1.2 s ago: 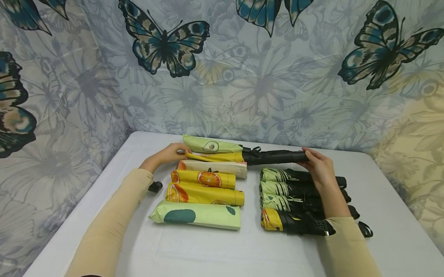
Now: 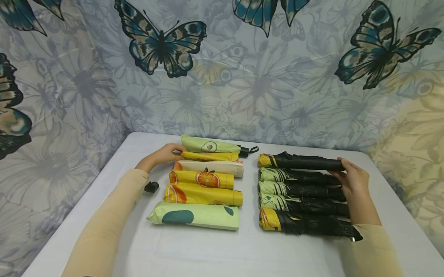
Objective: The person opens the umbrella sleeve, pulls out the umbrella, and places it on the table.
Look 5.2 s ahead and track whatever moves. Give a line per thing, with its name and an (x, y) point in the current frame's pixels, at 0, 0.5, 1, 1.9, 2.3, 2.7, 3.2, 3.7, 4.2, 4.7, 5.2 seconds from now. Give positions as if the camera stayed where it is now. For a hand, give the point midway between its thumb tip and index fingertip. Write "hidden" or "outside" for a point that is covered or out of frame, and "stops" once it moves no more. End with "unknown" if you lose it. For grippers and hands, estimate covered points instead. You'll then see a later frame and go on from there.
left hand: (192, 157) (192, 157) (192, 157) (192, 156) (192, 152) (192, 139) (196, 138) (198, 140) (197, 143) stops
right hand: (347, 158) (347, 160) (339, 158) (342, 163) (343, 158) (325, 147) (290, 141) (264, 142) (250, 150) (248, 154) (247, 152)

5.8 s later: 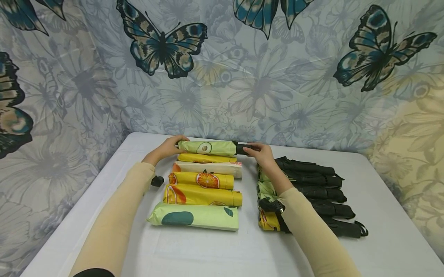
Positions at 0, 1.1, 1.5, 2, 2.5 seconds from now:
black folded umbrella with green tip: (242, 148) (248, 146) (252, 145) (263, 145) hidden
right hand: (251, 146) (277, 139) (288, 137) (304, 135) unknown

